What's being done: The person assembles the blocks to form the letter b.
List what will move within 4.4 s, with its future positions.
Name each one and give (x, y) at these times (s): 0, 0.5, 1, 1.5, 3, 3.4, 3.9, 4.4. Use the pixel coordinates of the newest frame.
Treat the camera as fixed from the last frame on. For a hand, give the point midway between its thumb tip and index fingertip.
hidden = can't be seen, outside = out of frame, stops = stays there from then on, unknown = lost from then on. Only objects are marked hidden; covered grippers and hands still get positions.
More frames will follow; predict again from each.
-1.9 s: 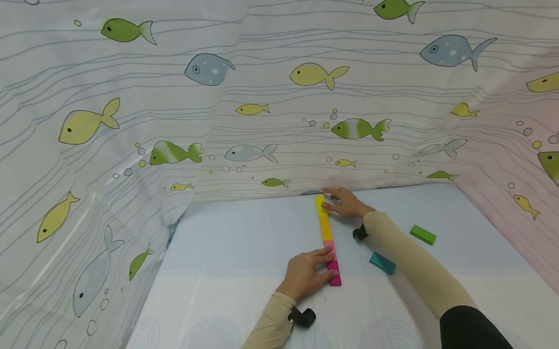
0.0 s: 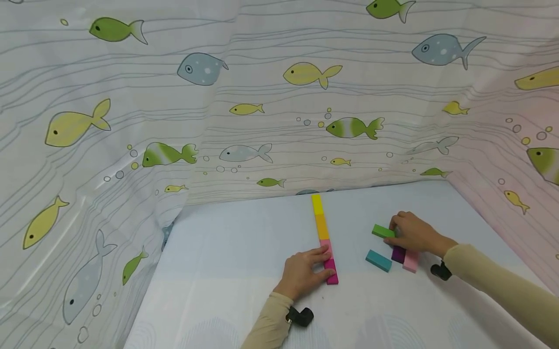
green block: (383, 232) (384, 231) (382, 229) (374, 228) (339, 226) stops
right hand: (383, 238) (391, 241) (386, 235) (377, 235) (341, 229) stops

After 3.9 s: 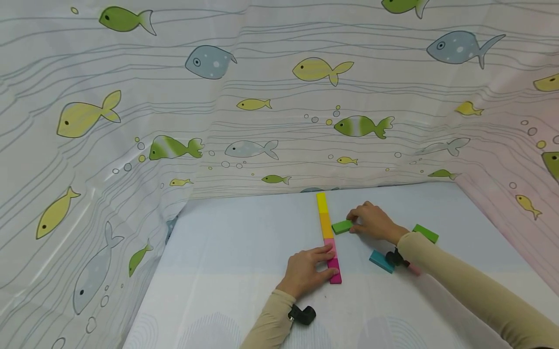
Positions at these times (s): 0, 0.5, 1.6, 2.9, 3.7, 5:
right hand: (344, 227) (344, 227) (344, 228) (354, 225) (414, 230) (422, 256)

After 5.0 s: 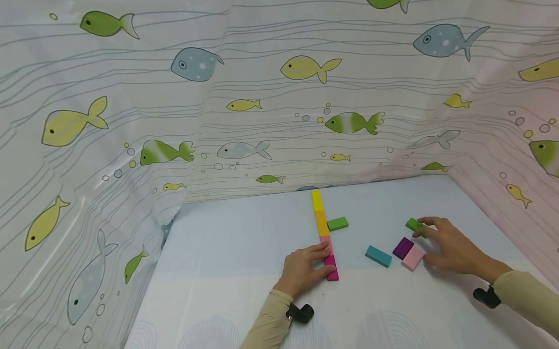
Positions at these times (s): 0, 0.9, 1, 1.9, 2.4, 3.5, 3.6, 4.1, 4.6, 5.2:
purple block: (403, 248) (401, 247) (401, 246) (391, 234) (382, 228) (366, 224) (365, 224) (360, 223) stops
right hand: (416, 250) (393, 249) (391, 249) (389, 239) (384, 232) (367, 224) (367, 225) (362, 223) stops

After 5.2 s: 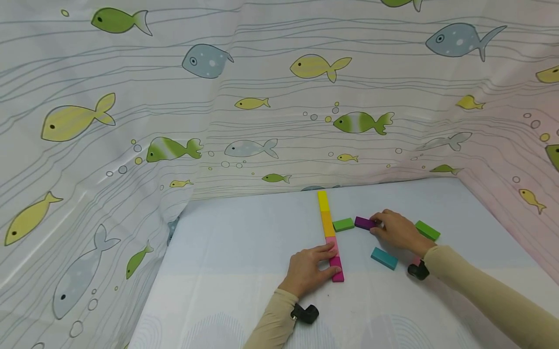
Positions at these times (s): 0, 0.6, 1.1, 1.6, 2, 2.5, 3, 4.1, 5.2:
right hand: (367, 227) (366, 227) (366, 226) (366, 226) (369, 225) (367, 226) (366, 226) (366, 227) (386, 250)

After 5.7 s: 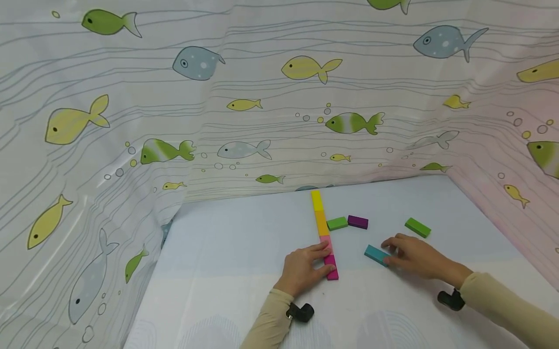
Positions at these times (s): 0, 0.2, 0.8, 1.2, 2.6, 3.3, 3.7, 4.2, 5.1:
teal block: (377, 255) (377, 254) (378, 251) (378, 250) (378, 236) stops
right hand: (379, 257) (376, 258) (379, 259) (382, 262) (381, 250) (379, 246) stops

